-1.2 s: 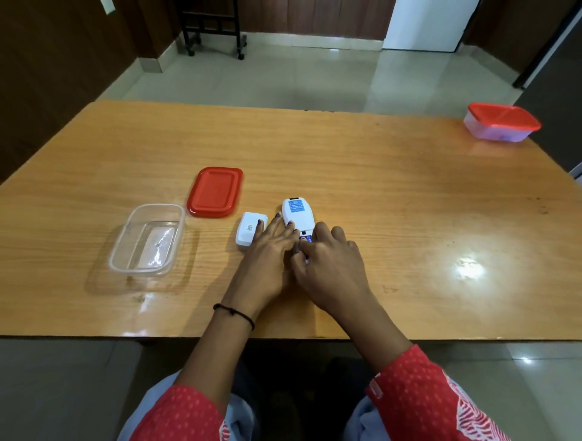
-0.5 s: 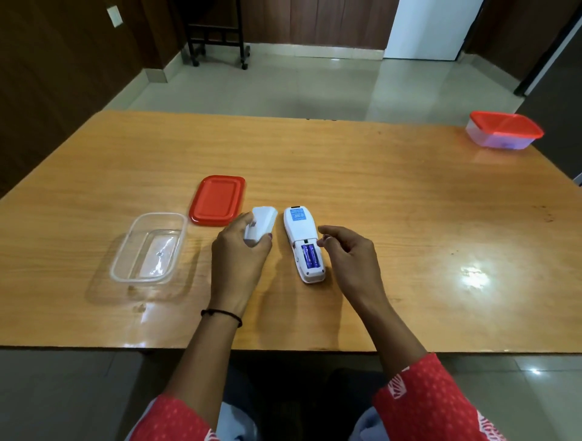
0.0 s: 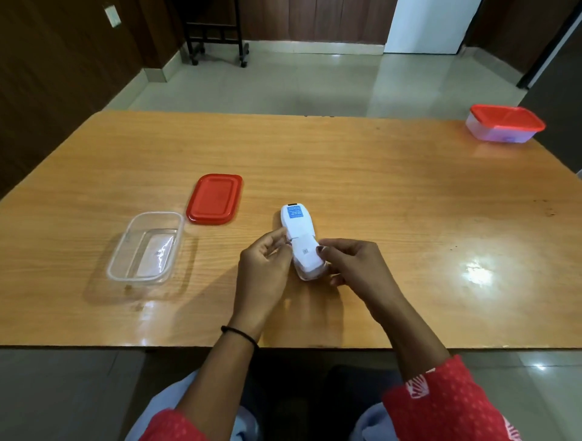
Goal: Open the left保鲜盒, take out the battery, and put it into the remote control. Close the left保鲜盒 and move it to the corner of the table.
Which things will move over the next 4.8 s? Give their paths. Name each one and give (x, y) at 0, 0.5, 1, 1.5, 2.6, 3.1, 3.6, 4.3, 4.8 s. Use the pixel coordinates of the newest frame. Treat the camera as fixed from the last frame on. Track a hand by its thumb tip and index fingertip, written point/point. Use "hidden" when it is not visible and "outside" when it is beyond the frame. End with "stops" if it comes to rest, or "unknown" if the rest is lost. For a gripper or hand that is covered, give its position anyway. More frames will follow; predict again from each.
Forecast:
white and black remote control: (301, 236) (300, 234) (294, 232) (286, 227) (284, 219) (290, 216) (296, 213) (329, 222) (328, 225)
white battery cover: (307, 253) (305, 252) (307, 246) (300, 251) (296, 245) (297, 241) hidden hidden hidden
left hand: (286, 244)/(290, 230) (298, 248)/(298, 229) (283, 238)/(289, 230) (277, 229)/(285, 217) (283, 226)/(285, 214) (290, 222)/(287, 208) (293, 231)/(293, 209) (313, 235)/(328, 221) (207, 214)/(220, 189)
right hand: (322, 249)/(317, 243) (307, 249)/(313, 233) (291, 252)/(301, 256) (289, 263)/(301, 226) (296, 246)/(297, 241) (297, 248)/(297, 243) (306, 235)/(310, 229) (313, 240)/(338, 236) (236, 207)/(249, 185)

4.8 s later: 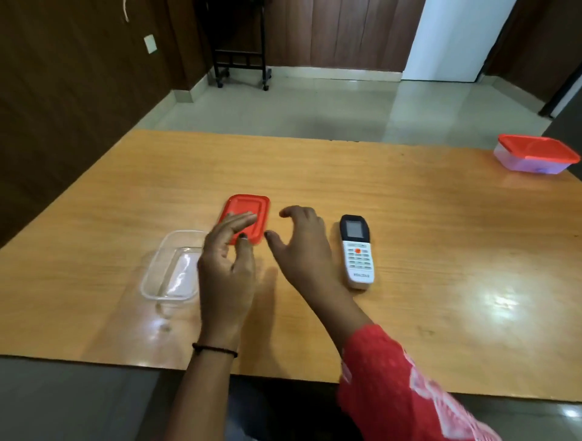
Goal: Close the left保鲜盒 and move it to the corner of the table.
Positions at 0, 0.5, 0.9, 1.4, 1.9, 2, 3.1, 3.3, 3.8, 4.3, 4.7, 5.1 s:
red plastic lid: (246, 215) (233, 217) (209, 211) (187, 250) (174, 265) (176, 269) (261, 284) (256, 287) (19, 282) outside outside outside
clear plastic container: (175, 267) (175, 267) (181, 266) (165, 281) (185, 301) (188, 304) hidden hidden hidden outside outside outside
left hand: (242, 237)/(257, 214) (142, 255)/(154, 235) (152, 270)/(148, 249) (149, 261)/(160, 253) (164, 272)/(157, 255) (165, 269)/(155, 253) (240, 234)/(251, 236) (235, 235)/(240, 238) outside outside outside (253, 259)/(256, 236)
right hand: (267, 230)/(280, 209) (218, 224)/(265, 192) (230, 213)/(220, 193) (174, 290)/(184, 281) (160, 301)/(152, 272) (187, 271)/(190, 245) (299, 235)/(300, 281) (293, 234)/(285, 275) (87, 278)/(87, 294) outside/(38, 288) (23, 276)/(62, 272) (328, 264)/(344, 242)

